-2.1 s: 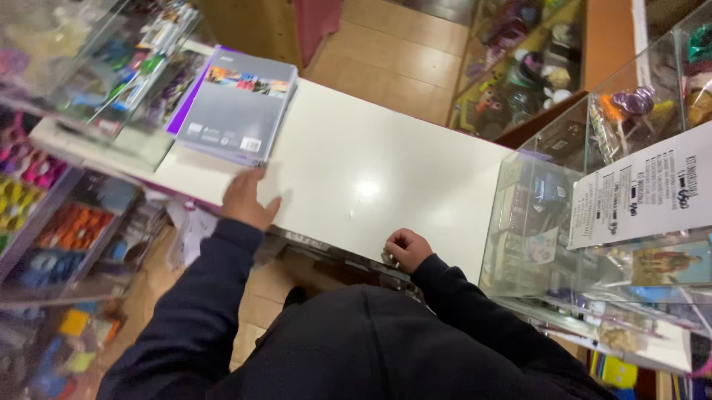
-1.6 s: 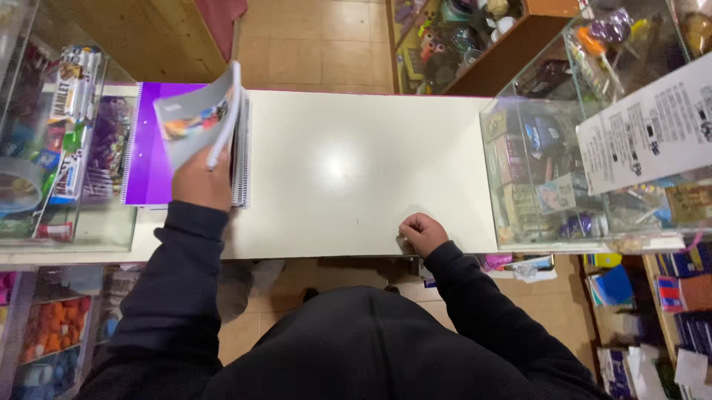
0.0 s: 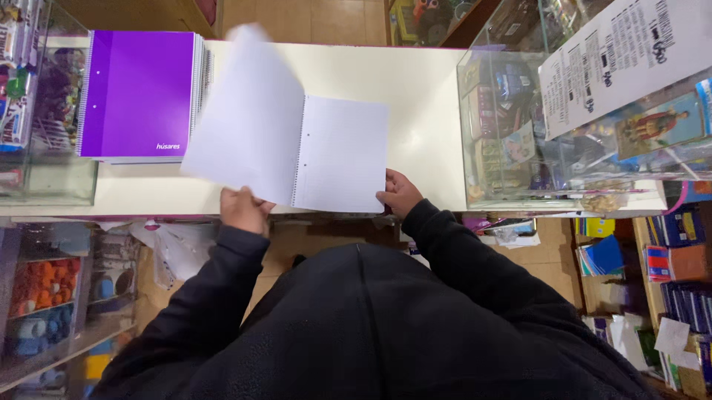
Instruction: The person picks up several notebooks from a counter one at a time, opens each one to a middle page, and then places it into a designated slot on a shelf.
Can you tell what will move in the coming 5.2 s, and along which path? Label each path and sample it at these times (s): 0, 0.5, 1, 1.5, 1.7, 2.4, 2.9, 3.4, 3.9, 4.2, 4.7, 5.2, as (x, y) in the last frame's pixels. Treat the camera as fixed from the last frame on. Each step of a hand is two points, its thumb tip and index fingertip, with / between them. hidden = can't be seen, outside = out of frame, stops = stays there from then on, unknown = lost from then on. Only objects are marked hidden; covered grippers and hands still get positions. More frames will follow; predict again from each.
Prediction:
gray Avon spiral notebook with orange picture cover: (300, 150) (293, 173) (352, 211) (571, 331) (598, 367) outside outside outside outside outside stops
left hand: (253, 191)/(252, 192) (269, 224)/(263, 202) (321, 238)/(324, 212) (471, 324)/(487, 286) (520, 386)/(539, 352) outside (704, 273)/(700, 263) outside outside outside outside (692, 274)/(677, 266)
right hand: (379, 192)/(378, 171) (376, 219)/(379, 187) (386, 258)/(398, 226) (513, 396)/(520, 373) outside (625, 399)/(634, 394) outside outside outside outside outside outside/(710, 266)

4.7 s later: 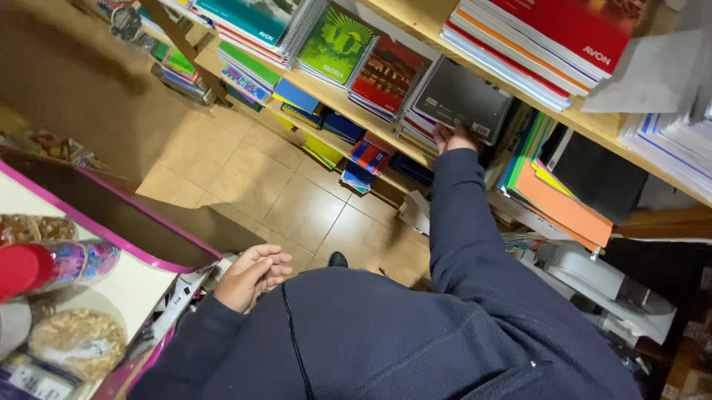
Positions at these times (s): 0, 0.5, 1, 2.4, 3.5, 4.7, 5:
gray Avon spiral notebook with orange picture cover: (464, 100) (469, 81) stops
left hand: (268, 259)/(276, 249) (231, 335)/(236, 317) outside outside outside outside outside
right hand: (461, 128)/(453, 132) (316, 222)/(314, 216) outside outside outside outside outside

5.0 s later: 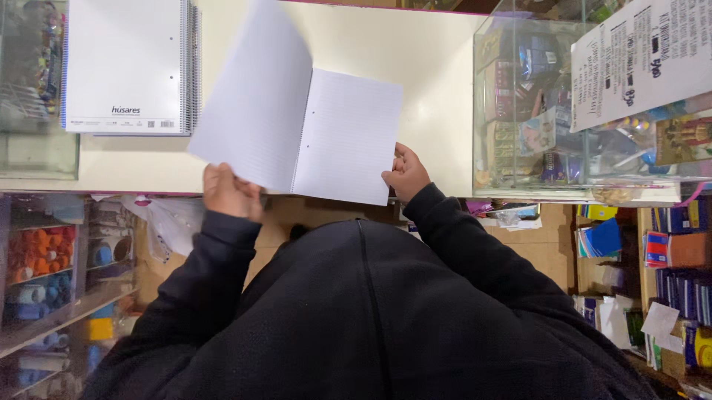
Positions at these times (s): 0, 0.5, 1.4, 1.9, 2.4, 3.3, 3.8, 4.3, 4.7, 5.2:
purple spiral notebook: (304, 131) (302, 132) (383, 232) outside outside outside outside outside outside outside
left hand: (227, 167)/(226, 163) (221, 179)/(225, 174) (347, 244)/(358, 215) (495, 371)/(506, 337) (615, 394)/(626, 361) outside outside outside outside outside
right hand: (387, 177)/(396, 146) (390, 181)/(400, 145) (409, 281)/(425, 256) outside outside (676, 335)/(666, 333) outside outside outside outside

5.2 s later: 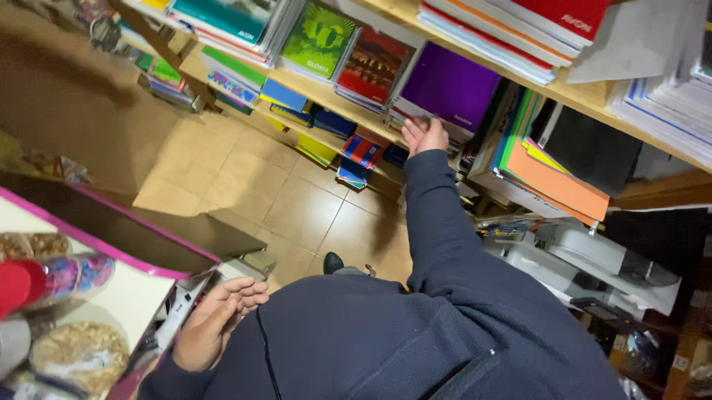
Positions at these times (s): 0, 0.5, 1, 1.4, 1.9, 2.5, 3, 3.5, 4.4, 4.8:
left hand: (236, 297)/(252, 281) outside/(213, 384) outside outside outside outside outside outside outside outside
right hand: (433, 117)/(428, 119) (244, 302)/(239, 295) outside outside outside outside outside outside outside outside

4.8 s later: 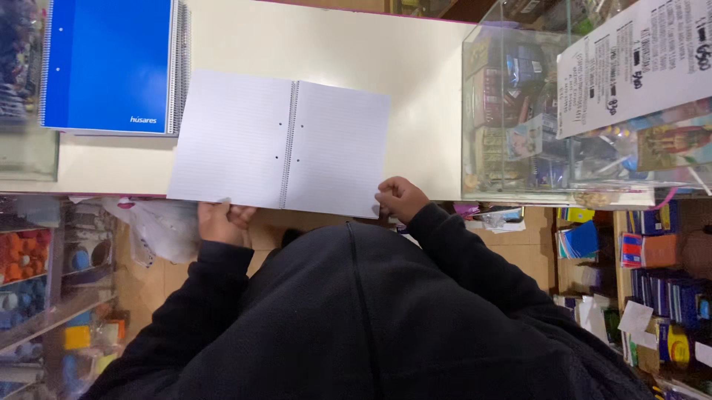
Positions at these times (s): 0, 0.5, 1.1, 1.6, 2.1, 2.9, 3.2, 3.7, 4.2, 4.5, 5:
green spiral notebook with white back: (288, 144) (289, 147) (355, 203) (535, 331) outside outside outside outside outside outside outside
left hand: (228, 199)/(219, 187) (270, 198)/(262, 189) (309, 217)/(311, 197) (454, 323)/(469, 295) (581, 372)/(593, 337) outside (701, 272)/(699, 263) (684, 251)/(682, 251) (711, 246)/(707, 244) outside outside/(708, 258)
right hand: (378, 195)/(382, 186) (375, 203)/(386, 187) (373, 265)/(374, 240) outside/(527, 388) outside (689, 365)/(687, 351) (689, 305)/(674, 305) outside outside outside outside

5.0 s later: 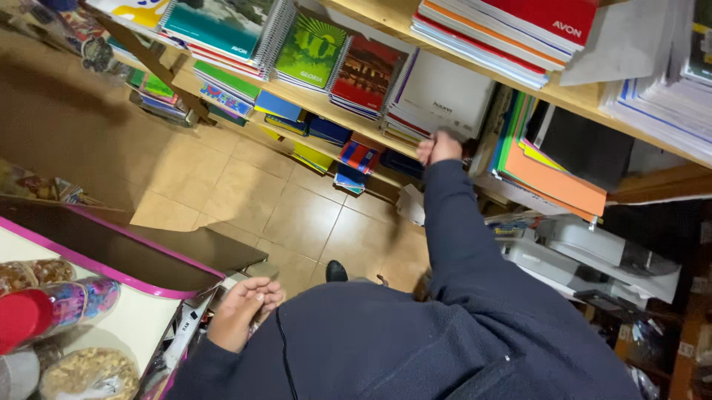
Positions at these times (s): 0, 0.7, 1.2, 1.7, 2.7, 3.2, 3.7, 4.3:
left hand: (260, 292)/(269, 281) outside outside outside outside outside outside outside
right hand: (436, 132)/(430, 134) outside outside outside outside outside outside outside

